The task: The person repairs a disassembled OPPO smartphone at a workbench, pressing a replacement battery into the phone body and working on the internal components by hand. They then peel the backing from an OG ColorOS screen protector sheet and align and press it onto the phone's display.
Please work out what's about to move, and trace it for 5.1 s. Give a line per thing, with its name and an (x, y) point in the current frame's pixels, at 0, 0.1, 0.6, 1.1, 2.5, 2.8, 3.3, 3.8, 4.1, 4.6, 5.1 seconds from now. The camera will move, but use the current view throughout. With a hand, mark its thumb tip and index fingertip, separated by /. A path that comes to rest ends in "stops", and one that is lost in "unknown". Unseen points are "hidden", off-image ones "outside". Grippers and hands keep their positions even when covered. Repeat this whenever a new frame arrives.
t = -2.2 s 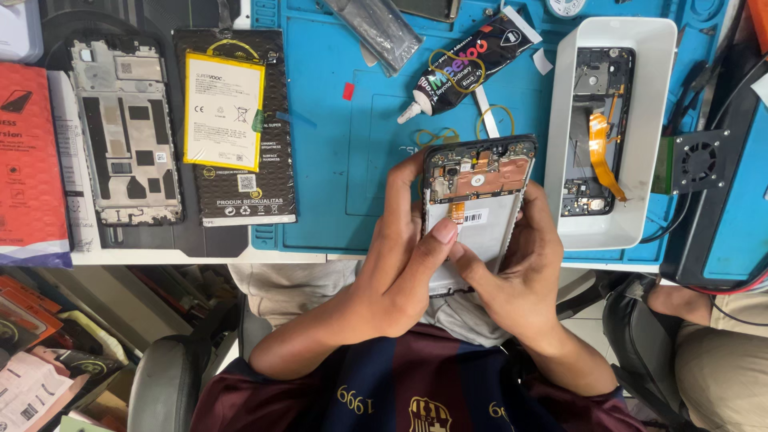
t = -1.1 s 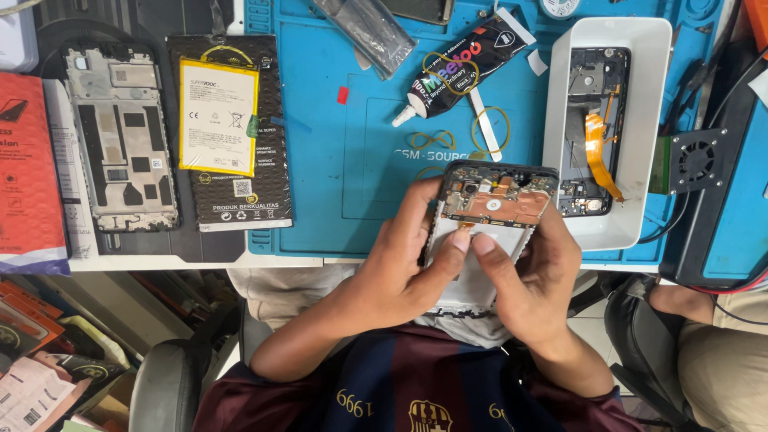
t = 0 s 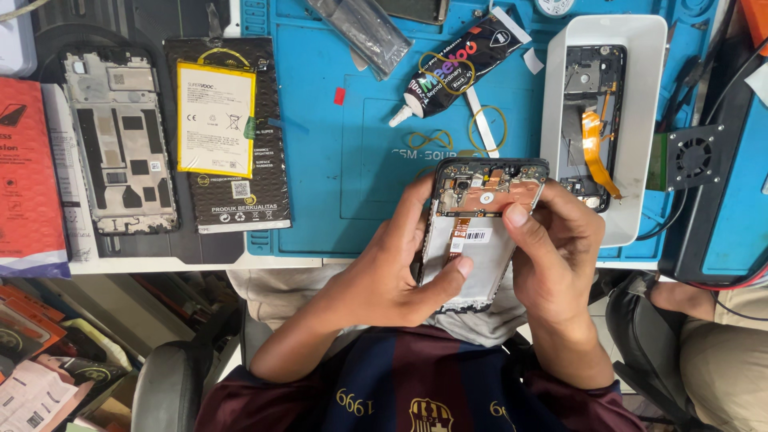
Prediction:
disassembled smartphone body with circuit board: (478, 234) (478, 234) (465, 235) (431, 224) (419, 256) (419, 253) (416, 249) (208, 258) (135, 296) (141, 369) (186, 340)
yellow-edged phone battery: (216, 119) (216, 119) (216, 119) (216, 119) (216, 119) (216, 119) (216, 119) (216, 119) (216, 119) (240, 104) (312, 118)
orange flex ribbon cable: (593, 152) (593, 152) (593, 152) (593, 152) (591, 160) (633, 156) (594, 163) (586, 154) stops
left hand: (464, 265)/(454, 173) (462, 258)/(450, 172) (453, 221)/(444, 181) (408, 182)/(418, 168) (410, 206)/(415, 181) (416, 207)/(423, 181) (410, 209)/(412, 180) (102, 233)/(133, 184) (21, 294)/(40, 256) (57, 350)/(80, 305) (116, 311)/(141, 259)
right hand: (514, 215)/(510, 197) (513, 213)/(509, 197) (498, 211)/(490, 199) (482, 255)/(512, 182) (593, 132)/(604, 132) (708, 139)/(720, 139) (602, 124)/(604, 116) (424, 174)/(430, 161) (296, 193)/(302, 176) (232, 167)/(239, 59) (317, 174)/(315, 98)

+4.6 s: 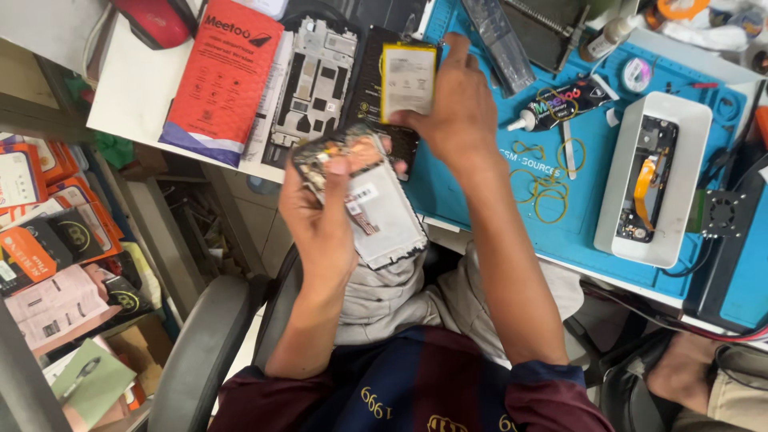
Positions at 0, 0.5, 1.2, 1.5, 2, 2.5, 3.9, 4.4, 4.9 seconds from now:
disassembled smartphone body with circuit board: (367, 199) (397, 193) (509, 166) (514, 165) (518, 157) (523, 155) (514, 157) (513, 160) (528, 170)
yellow-edged phone battery: (409, 83) (492, 90) (493, 233) (501, 225) (504, 228) (510, 208) (503, 190) (502, 192) (516, 200)
left hand: (340, 158)/(345, 143) (379, 148)/(393, 127) (496, 123)/(505, 98) (502, 128)/(503, 105) (503, 117)/(506, 90) (533, 170)/(514, 96) (524, 149)/(510, 87) (525, 151)/(518, 101) (536, 168)/(525, 110)
right hand: (398, 118)/(451, 44) (506, 115)/(534, 62) (520, 242)/(546, 209) (530, 230)/(556, 203) (535, 234)/(557, 215) (535, 207)/(552, 192) (504, 222)/(540, 188) (523, 213)/(549, 186) (556, 176)/(575, 159)

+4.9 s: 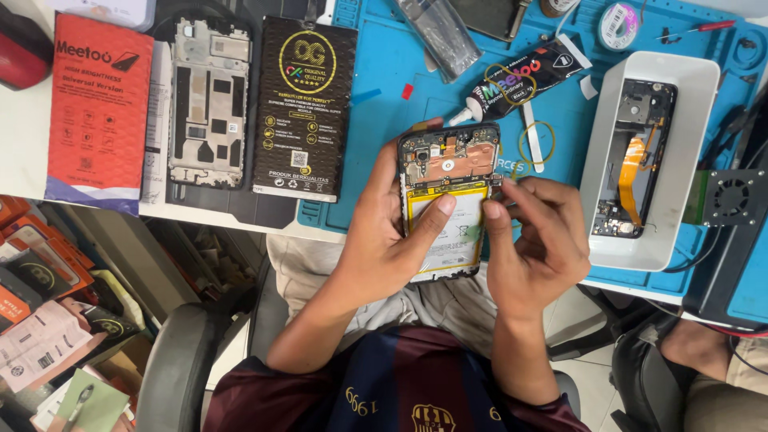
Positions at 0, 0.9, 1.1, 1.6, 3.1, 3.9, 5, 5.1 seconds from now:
disassembled smartphone body with circuit board: (449, 200) (462, 213) (464, 214) (463, 213) (462, 305) (453, 302) (470, 236) (472, 234)
yellow-edged phone battery: (446, 229) (448, 236) (450, 237) (449, 234) (484, 325) (473, 315) (480, 260) (482, 259)
left hand: (452, 202)/(434, 126) (461, 224)/(456, 150) (464, 224)/(458, 153) (464, 223)/(461, 153) (420, 277)/(455, 260) (425, 291)/(442, 272) (419, 206)/(428, 174) (417, 212)/(428, 171)
right hand: (489, 199)/(509, 178) (488, 210)/(517, 185) (489, 210)/(517, 190) (491, 207)/(511, 188) (473, 260)/(470, 199) (468, 292)/(453, 247) (482, 252)/(524, 214) (484, 252)/(526, 214)

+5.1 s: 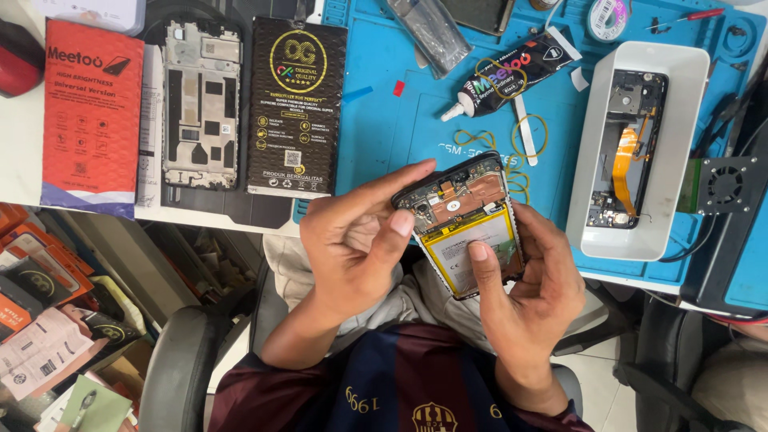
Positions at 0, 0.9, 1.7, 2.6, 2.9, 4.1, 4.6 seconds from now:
disassembled smartphone body with circuit board: (464, 227) (468, 234) (467, 230) (450, 296) (448, 297) (457, 257) (457, 268)
yellow-edged phone battery: (475, 252) (479, 258) (480, 255) (475, 311) (471, 310) hidden (474, 279)
left hand: (408, 206)/(418, 165) (410, 205)/(420, 177) (443, 200)/(425, 146) (419, 277)/(430, 285) (427, 283)/(427, 275) (457, 254)/(441, 217) (434, 271)/(428, 238)
right hand: (477, 245)/(519, 206) (479, 250)/(520, 213) (482, 245)/(522, 214) (478, 291)/(473, 240) (481, 293)/(464, 228) (498, 267)/(437, 249) (442, 292)/(455, 226)

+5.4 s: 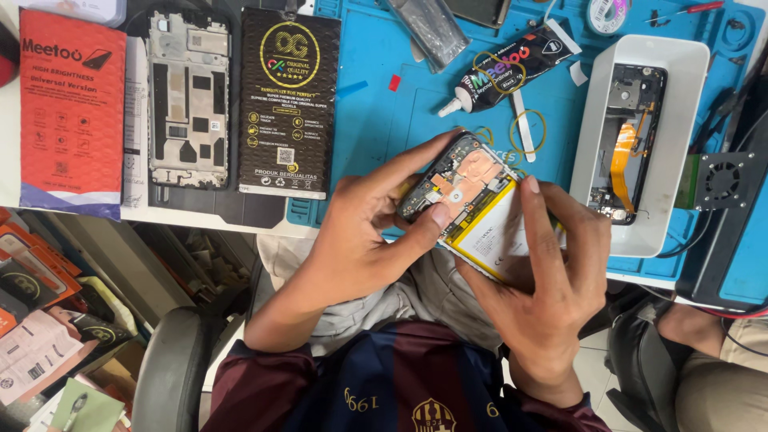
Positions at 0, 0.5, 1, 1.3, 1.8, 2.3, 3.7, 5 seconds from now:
disassembled smartphone body with circuit board: (486, 217) (462, 209) (468, 213) (470, 213) (467, 211) (475, 206) (433, 194) (472, 200)
yellow-edged phone battery: (508, 236) (486, 231) (491, 234) (492, 235) (489, 232) (496, 226) (454, 201) (494, 205)
left hand: (450, 212)/(451, 139) (426, 203)/(426, 131) (437, 200)/(436, 126) (434, 198)/(435, 125) (432, 196)/(433, 127) (441, 215)/(438, 118) (365, 220)/(345, 119) (409, 251)/(433, 140)
right hand: (460, 249)/(528, 182) (454, 256)/(510, 187) (446, 253)/(502, 199) (444, 250)/(501, 198) (446, 247)/(502, 192) (448, 253)/(505, 187) (431, 240)/(436, 171) (463, 242)/(479, 176)

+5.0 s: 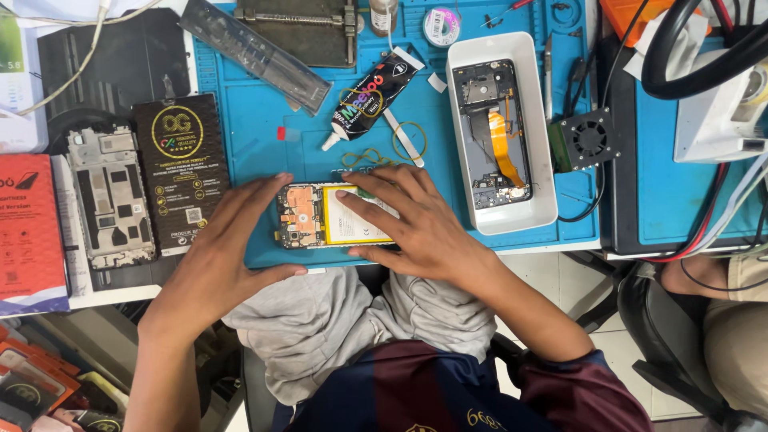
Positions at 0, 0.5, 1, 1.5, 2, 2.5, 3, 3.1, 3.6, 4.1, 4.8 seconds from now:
disassembled smartphone body with circuit board: (342, 215) (338, 210) (329, 207) (324, 209) (325, 213) (297, 211) (265, 196) (261, 196) (325, 185) (250, 196) (192, 260)
yellow-edged phone battery: (364, 215) (360, 211) (351, 207) (346, 209) (347, 212) (321, 218) (292, 215) (288, 218) hidden hidden (199, 287)
left hand: (301, 274)/(282, 175) (298, 253)/(277, 162) (290, 250)/(273, 167) (287, 257)/(258, 169) (287, 264)/(246, 159) (246, 256)/(196, 155) (312, 288)/(314, 236) (310, 284)/(298, 220) (333, 271)/(278, 211) (209, 307)/(208, 212) (99, 273)/(229, 192)
right hand: (351, 253)/(339, 194) (349, 253)/(345, 186) (342, 246)/(343, 182) (335, 253)/(339, 182) (336, 253)/(338, 185) (298, 263)/(316, 179) (263, 264)/(295, 187) (268, 263)/(288, 192) (378, 217)/(302, 190) (260, 283)/(274, 197) (219, 228)/(224, 192)

